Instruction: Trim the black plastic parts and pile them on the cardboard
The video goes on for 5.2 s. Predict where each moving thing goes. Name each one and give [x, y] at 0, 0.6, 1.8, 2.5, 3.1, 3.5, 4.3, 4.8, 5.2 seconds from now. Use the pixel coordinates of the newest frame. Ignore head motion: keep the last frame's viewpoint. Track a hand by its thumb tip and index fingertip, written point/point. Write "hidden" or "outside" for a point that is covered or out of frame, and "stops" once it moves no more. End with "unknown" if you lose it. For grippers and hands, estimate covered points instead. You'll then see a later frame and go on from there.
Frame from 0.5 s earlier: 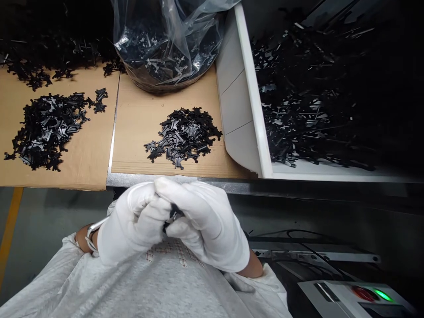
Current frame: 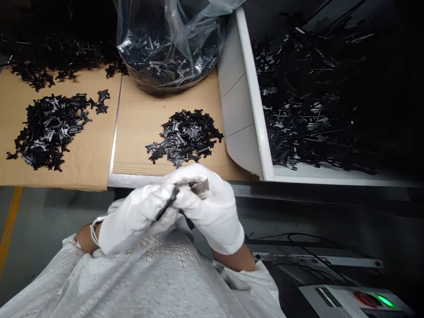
small metal trimming knife: [199, 187] [187, 188] [186, 192] [242, 173] [211, 176] [194, 178] [200, 194] [192, 201] [190, 202]
black plastic part: [167, 203] [163, 188] [166, 194] [153, 151] stops
black plastic part: hidden hidden hidden hidden [92, 103] [100, 113] [180, 182] [196, 198] [199, 197]
left hand: [177, 191]/[172, 208] [164, 180]/[158, 191] [161, 183]/[159, 197] [130, 128]/[129, 129] [102, 111]/[99, 117] [125, 121]/[123, 131] [173, 163]/[163, 193] [193, 181]/[180, 212] [183, 182]/[182, 210]
right hand: [162, 191]/[163, 189] [179, 197]/[163, 167] [170, 199]/[175, 152] [248, 164]/[238, 145] unknown

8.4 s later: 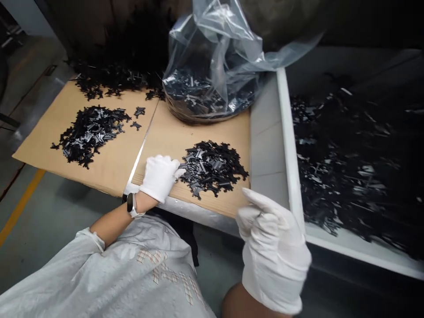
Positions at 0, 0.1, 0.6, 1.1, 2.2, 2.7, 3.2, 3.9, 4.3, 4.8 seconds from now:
small metal trimming knife: hidden hidden hidden hidden [236, 217] [233, 247] [229, 252] [251, 258] [230, 249] [224, 257]
black plastic part: [183, 170] [174, 171] stops
black plastic part: [136, 125] [136, 125] [142, 127] [163, 134] [213, 212] [219, 227] [219, 243] [214, 238] [211, 235] [214, 244]
left hand: [185, 171]/[172, 172] [176, 161]/[162, 161] [145, 128]/[141, 134] [164, 138]/[160, 130] [207, 199]/[187, 215] [216, 217]/[204, 231] [228, 232]/[206, 248] [214, 219]/[192, 245] [211, 220]/[201, 242] [225, 237]/[201, 263]
right hand: [252, 209]/[241, 188] [256, 205]/[246, 190] [236, 203]/[223, 185] [230, 191]/[222, 176] [222, 215]/[203, 202] [211, 248]/[235, 191] [214, 259]/[212, 201] [230, 275]/[230, 211] [216, 257]/[219, 195] [209, 262]/[206, 202]

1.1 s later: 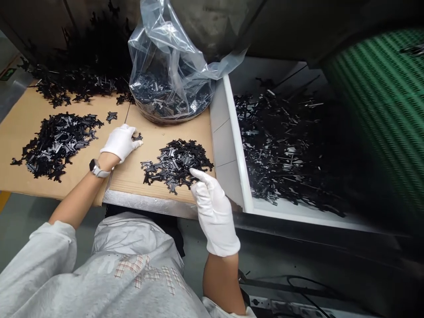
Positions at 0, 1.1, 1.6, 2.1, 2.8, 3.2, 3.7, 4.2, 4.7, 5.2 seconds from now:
small metal trimming knife: hidden [198, 205] [190, 231] [188, 237] [203, 237] [187, 234] [184, 242] [203, 237] [208, 222] [197, 218]
black plastic part: [137, 137] [180, 205] [183, 217] [183, 231] [180, 228] [178, 225] [179, 233] [177, 233] [177, 236] [172, 219]
left hand: [139, 141]/[134, 133] [175, 193]/[162, 211] [180, 208]/[174, 223] [190, 220]/[176, 238] [178, 210]/[165, 238] [177, 212]/[173, 233] [187, 224]/[172, 252] [179, 212]/[156, 244] [180, 223]/[163, 252] [171, 211]/[162, 224]
right hand: [196, 183]/[189, 170] [186, 206]/[173, 197] [177, 236]/[188, 183] [178, 245]/[172, 195] [191, 256]/[184, 201] [180, 244]/[176, 189] [175, 249]/[168, 197] [203, 247]/[184, 198] [173, 224]/[180, 226] [197, 213]/[171, 203]

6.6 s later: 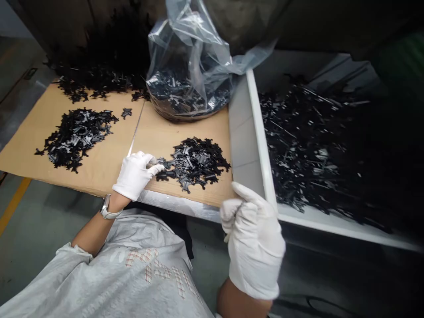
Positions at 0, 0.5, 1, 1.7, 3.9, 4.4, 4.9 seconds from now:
small metal trimming knife: [194, 231] [191, 235] [184, 240] [211, 206] [227, 207] [214, 212] [203, 223]
black plastic part: hidden hidden [115, 126] [190, 185] [186, 217] [186, 211] [183, 219]
left hand: [160, 166]/[153, 166] [114, 135]/[103, 129] [118, 130]/[117, 128] [192, 178]/[188, 183] [206, 205]/[185, 217] [193, 199]/[177, 211] [185, 198]/[175, 213]
right hand: [241, 199]/[229, 186] [213, 203]/[201, 215] [182, 219]/[176, 233] [191, 195]/[187, 194] [193, 205]/[198, 210] [223, 214]/[192, 191] [197, 225]/[184, 196]

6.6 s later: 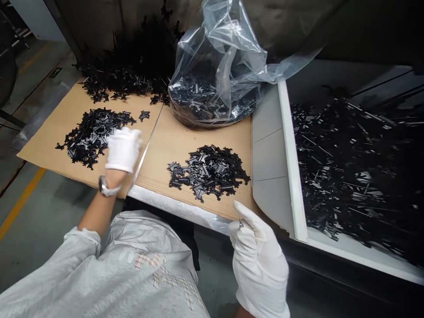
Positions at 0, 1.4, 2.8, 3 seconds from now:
small metal trimming knife: [240, 226] [249, 219] [223, 254] [251, 246]
left hand: [140, 141]/[138, 136] [214, 198]/[192, 216] unknown
right hand: [234, 225]/[230, 203] [220, 206]/[213, 209] [212, 266]/[196, 219] [216, 253]/[202, 204]

